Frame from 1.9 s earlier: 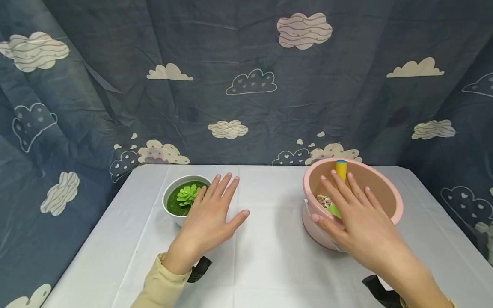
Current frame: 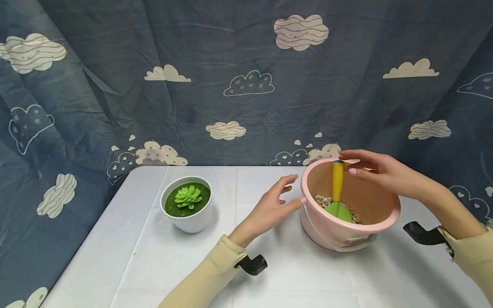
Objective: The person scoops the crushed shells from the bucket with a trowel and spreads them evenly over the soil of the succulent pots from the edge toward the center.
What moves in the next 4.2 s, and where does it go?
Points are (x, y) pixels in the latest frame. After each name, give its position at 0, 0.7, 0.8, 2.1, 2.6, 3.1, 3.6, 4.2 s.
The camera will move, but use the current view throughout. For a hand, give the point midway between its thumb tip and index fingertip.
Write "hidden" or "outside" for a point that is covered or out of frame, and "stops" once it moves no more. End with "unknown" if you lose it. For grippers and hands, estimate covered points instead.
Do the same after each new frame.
green trowel with yellow handle: (337, 197) (337, 197) (337, 197) (344, 193) (353, 177) (349, 181) (343, 188) (342, 199)
left hand: (309, 186) (319, 185) stops
right hand: (350, 165) (346, 165) (345, 165) (349, 164) (376, 155) (370, 166) (359, 173) (352, 180)

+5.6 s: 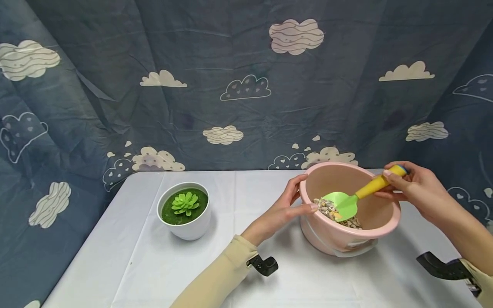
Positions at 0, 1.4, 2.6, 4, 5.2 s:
green trowel with yellow handle: (357, 196) (374, 192) (349, 185) (306, 185) (293, 186)
left hand: (317, 189) (313, 191) (267, 190) (195, 193) (181, 202)
right hand: (386, 173) (423, 179) (399, 172) (353, 171) (338, 170)

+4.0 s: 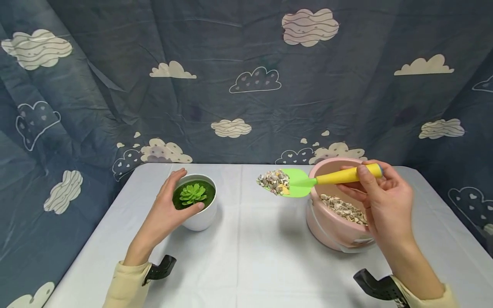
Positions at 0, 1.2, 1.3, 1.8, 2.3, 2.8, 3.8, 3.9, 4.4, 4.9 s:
green trowel with yellow handle: (316, 181) (302, 182) (299, 182) (280, 186) (254, 189) (231, 187) (223, 186) (222, 187) (221, 187) (218, 185)
left hand: (203, 186) (189, 195) stops
right hand: (365, 168) (350, 167) (346, 167) (324, 171) (293, 172) (266, 169) (255, 170) (254, 171) stops

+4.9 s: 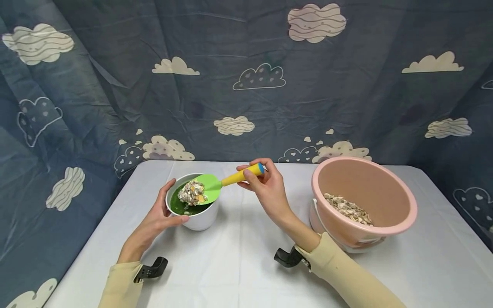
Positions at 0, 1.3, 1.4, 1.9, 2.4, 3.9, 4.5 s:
green trowel with yellow handle: (221, 184) (220, 184) (221, 184) (218, 183) (213, 184) (207, 185) (208, 185)
right hand: (254, 169) (254, 169) (254, 169) (249, 169) (243, 170) (233, 176) (236, 173)

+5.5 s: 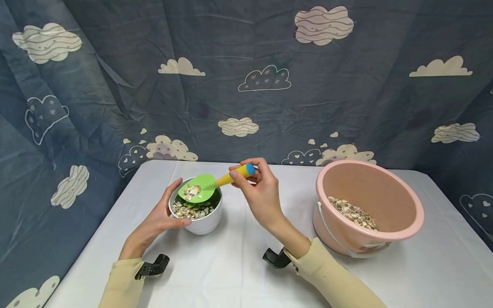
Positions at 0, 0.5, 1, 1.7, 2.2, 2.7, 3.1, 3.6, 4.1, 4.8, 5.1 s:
green trowel with yellow handle: (215, 184) (212, 183) (208, 183) (203, 185) (204, 186) (216, 180) (221, 181) (234, 183) (257, 182) (304, 179) (331, 171)
left hand: (194, 198) (193, 197) (193, 198) (193, 198) (193, 198) (193, 198) (193, 198) (191, 197) (183, 190) (203, 178) (233, 180)
right hand: (243, 170) (235, 169) (230, 171) (219, 177) (220, 178) (245, 166) (254, 167) (273, 170) (299, 170) (355, 165) (386, 159)

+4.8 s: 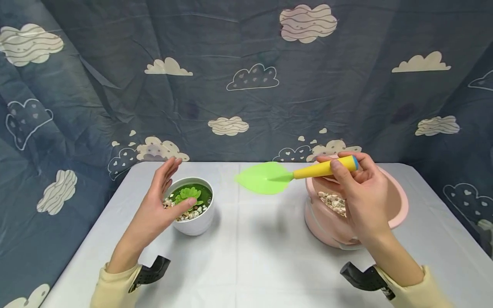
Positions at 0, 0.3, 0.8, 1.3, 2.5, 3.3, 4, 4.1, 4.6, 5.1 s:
green trowel with yellow handle: (293, 175) (319, 167) (350, 160) (371, 161) (357, 180) (359, 184) (350, 181) (349, 181) (340, 185) (339, 180)
left hand: (193, 178) (223, 179) (265, 187) (291, 193) (331, 182) stops
right hand: (341, 160) (370, 153) (405, 146) (429, 141) (380, 163) (377, 178) (370, 173) (369, 173) (358, 170) (357, 162)

